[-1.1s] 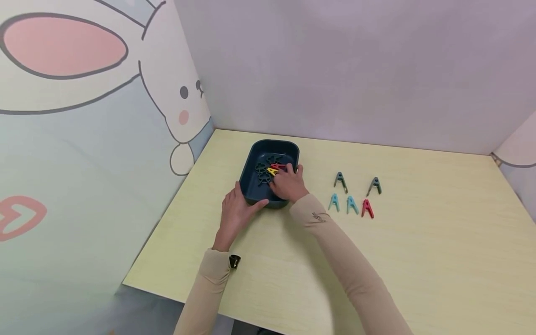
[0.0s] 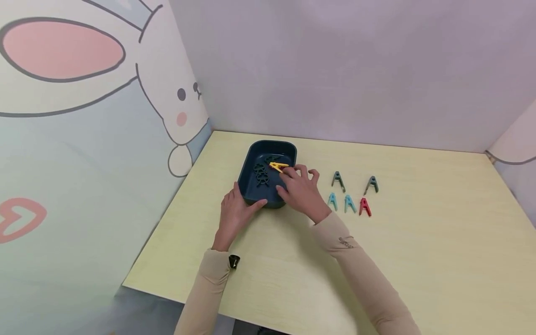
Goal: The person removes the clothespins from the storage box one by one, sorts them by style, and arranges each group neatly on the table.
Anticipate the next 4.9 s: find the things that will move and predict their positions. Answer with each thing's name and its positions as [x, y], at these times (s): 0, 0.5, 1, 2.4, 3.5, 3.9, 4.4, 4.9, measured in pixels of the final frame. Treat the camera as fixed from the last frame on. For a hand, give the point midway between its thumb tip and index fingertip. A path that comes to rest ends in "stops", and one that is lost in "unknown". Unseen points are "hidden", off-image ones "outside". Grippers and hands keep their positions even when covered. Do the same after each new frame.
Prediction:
yellow clothespin: [278, 167] [311, 170] [342, 178] [382, 207] [377, 203] [380, 210] stops
right hand: [280, 183] [310, 188] [341, 196] [375, 220] [369, 212] [339, 193] [295, 182] [274, 177]

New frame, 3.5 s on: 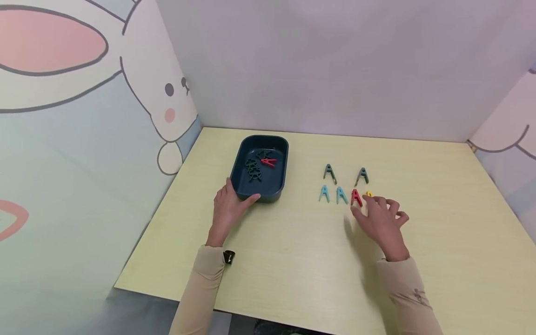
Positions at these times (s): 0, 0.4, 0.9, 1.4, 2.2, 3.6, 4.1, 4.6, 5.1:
red clothespin: [269, 162] [269, 162] [269, 162] [269, 162] [267, 162] [267, 163] [266, 162] [275, 154] [314, 158]
right hand: [361, 204] [331, 186] [288, 176] [267, 172] [266, 179] [267, 180] [267, 179] [274, 167] [312, 172]

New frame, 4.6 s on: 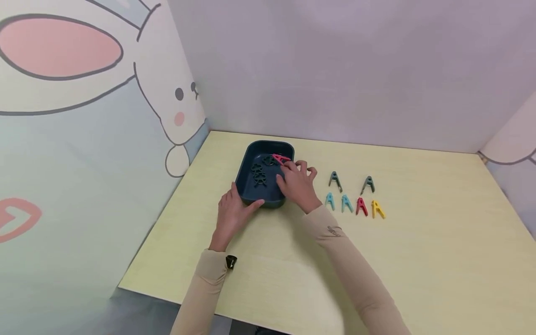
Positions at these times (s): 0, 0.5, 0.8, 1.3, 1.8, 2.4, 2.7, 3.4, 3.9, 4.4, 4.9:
red clothespin: [281, 159] [319, 164] [347, 173] [389, 193] [395, 208] [392, 211] stops
right hand: [279, 173] [317, 179] [344, 187] [385, 204] [389, 225] [384, 224] [389, 219] [342, 186] [291, 181] [273, 184] [265, 185]

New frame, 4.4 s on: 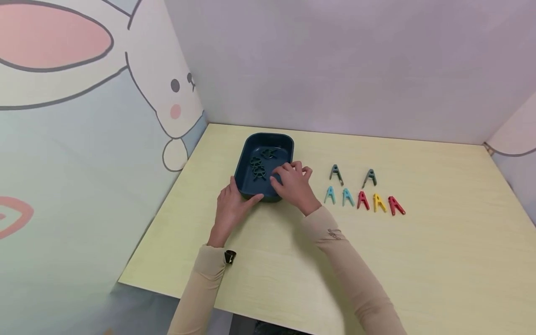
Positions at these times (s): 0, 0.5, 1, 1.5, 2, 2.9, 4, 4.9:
dark green rounded clip: [259, 173] [259, 173] [259, 173] [259, 173] [260, 172] [263, 171] [281, 167] [325, 211]
right hand: [272, 177] [264, 179] [262, 184] [260, 183] [262, 186] [261, 182] [285, 175] [330, 221]

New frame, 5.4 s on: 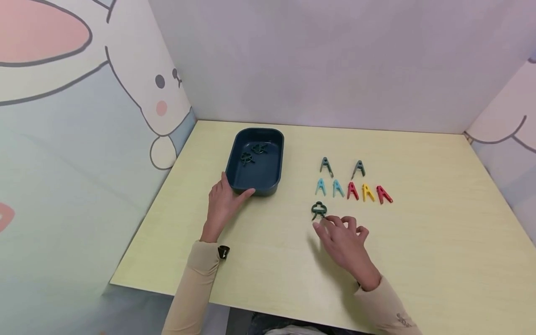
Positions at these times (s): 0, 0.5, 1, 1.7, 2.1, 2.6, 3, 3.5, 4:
dark green rounded clip: [247, 159] [247, 159] [247, 159] [247, 159] [247, 159] [248, 158] [248, 158] [249, 160] [259, 155]
right hand: [319, 226] [313, 205] [276, 167] [253, 165] [250, 168] [249, 169] [249, 171] [248, 170] [262, 168]

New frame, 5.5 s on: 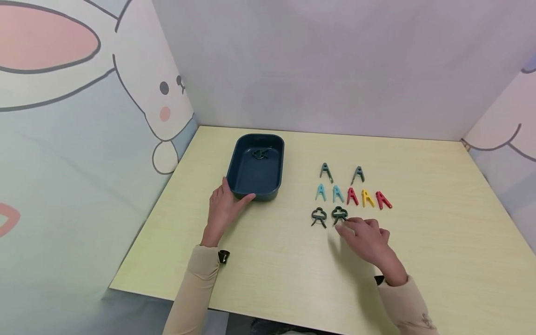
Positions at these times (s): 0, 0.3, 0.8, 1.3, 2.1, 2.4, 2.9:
right hand: [341, 229] [339, 233] [317, 194] [273, 164] [265, 166] [265, 165] unknown

